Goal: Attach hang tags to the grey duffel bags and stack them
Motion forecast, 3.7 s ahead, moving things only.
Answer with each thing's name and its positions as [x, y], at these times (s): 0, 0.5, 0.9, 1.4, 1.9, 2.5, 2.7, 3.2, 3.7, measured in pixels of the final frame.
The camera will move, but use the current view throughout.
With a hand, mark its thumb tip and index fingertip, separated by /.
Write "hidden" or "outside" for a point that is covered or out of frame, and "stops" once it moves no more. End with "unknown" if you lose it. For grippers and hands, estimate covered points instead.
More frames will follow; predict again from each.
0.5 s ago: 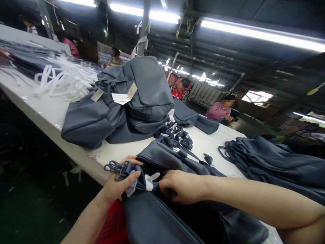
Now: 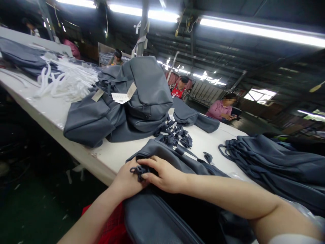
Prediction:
grey duffel bag: [183, 207] [183, 209] [182, 200] [181, 197] [180, 196] [178, 197] [177, 196] [176, 195] [178, 199]
folded grey shoulder strap: [141, 172] [145, 170] [150, 171] [151, 163] hidden hidden hidden hidden hidden
small white cloth: [135, 181] [140, 180] [144, 179] [136, 172] [138, 179] [122, 171] [125, 179] [129, 172] [136, 176]
left hand: [148, 173]/[149, 161] [156, 179]/[153, 163] [153, 179]/[149, 165] [146, 166]/[146, 156] [145, 169]/[149, 164] [130, 166]/[129, 168] [134, 166]/[133, 167] [134, 166]/[135, 169] [138, 170]/[140, 171]
right hand: [144, 176]/[138, 162] [146, 163]/[143, 166] [158, 159]/[157, 162] [152, 161]/[153, 167] [149, 168]/[149, 172] [140, 170]/[145, 173] [138, 166]/[145, 169] [138, 165]/[144, 167] [147, 172]/[149, 175]

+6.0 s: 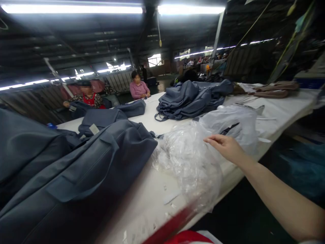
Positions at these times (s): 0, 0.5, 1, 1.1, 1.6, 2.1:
grey duffel bag: hidden hidden [122, 192] [133, 191] [151, 179] [156, 164]
small white cloth: hidden hidden hidden [96, 217] [128, 177] hidden
right hand: [207, 141]/[205, 142] [175, 155]/[169, 142] [151, 163]/[147, 155] [152, 164]/[152, 159] [160, 166]/[161, 159] [159, 166]/[160, 158]

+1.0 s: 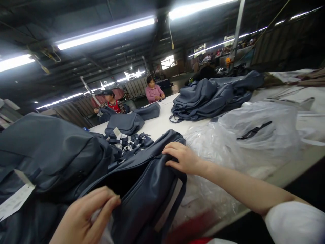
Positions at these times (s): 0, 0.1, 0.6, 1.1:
grey duffel bag: [142, 186] [151, 186] [168, 178] [172, 164]
small white cloth: hidden [124, 202] [146, 174] hidden
right hand: [167, 163]/[163, 155] [167, 164]/[168, 159] [175, 166]/[176, 159] [175, 166]/[175, 158]

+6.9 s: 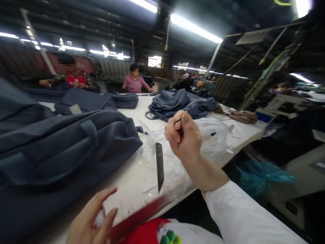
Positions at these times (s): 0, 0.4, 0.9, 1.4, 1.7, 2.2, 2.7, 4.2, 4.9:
black hang tag with string: [160, 166] [127, 223] [111, 209] [113, 212] [118, 228] [118, 226] [108, 217] outside outside
small white cloth: [100, 220] outside outside outside outside outside [95, 235] outside outside
left hand: [116, 214]/[115, 192] [122, 215]/[125, 206] [111, 212]/[117, 206] [110, 211]/[112, 209] [114, 219]/[113, 222] [114, 215]/[108, 221] [104, 201]/[96, 202] [92, 230]/[92, 229] outside
right hand: [182, 116]/[176, 131] [110, 173]/[113, 185] [109, 186]/[103, 194] [116, 173]/[117, 184] [107, 178]/[111, 188] [103, 187]/[103, 199] [109, 190]/[111, 194] [98, 181]/[103, 190] [38, 165]/[40, 170]

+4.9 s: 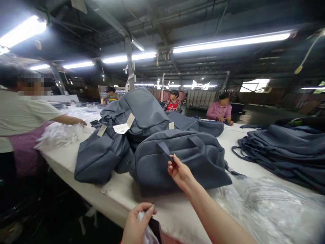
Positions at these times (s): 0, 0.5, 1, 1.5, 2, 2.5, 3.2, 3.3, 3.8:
grey duffel bag: [180, 163] [200, 175] [204, 184] [203, 181] [200, 176] [196, 175] [196, 177] [197, 177] [196, 175]
black hang tag with string: [155, 229] [164, 215] [174, 201] [183, 187] [186, 190] [185, 180] [188, 180] [188, 182] [188, 186]
small white cloth: [147, 230] [166, 197] [171, 205] [177, 215] [167, 185] [167, 186] [172, 204] [171, 202] hidden
left hand: [153, 205]/[152, 210] [167, 180]/[168, 175] [179, 195]/[185, 186] [175, 180]/[172, 173] [173, 164]/[172, 164] [172, 168]/[172, 165] [175, 195]/[176, 191] [175, 193]/[177, 192] [166, 180]/[167, 165]
right hand: [174, 155]/[171, 158] [218, 194]/[204, 200] [195, 207]/[181, 182] [191, 194]/[186, 193] [208, 206]/[199, 207] [186, 226]/[177, 195] [183, 221]/[176, 186] [186, 224]/[178, 186] [187, 228]/[184, 191]

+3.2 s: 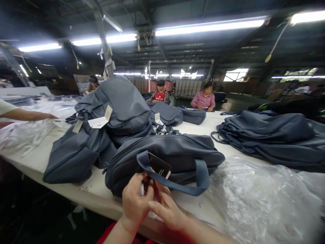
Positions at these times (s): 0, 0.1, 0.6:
left hand: [147, 181]/[149, 177] [147, 180]/[149, 179] [138, 170]/[139, 155]
right hand: [150, 204]/[148, 173] [151, 206]/[149, 174] [156, 208]/[157, 177]

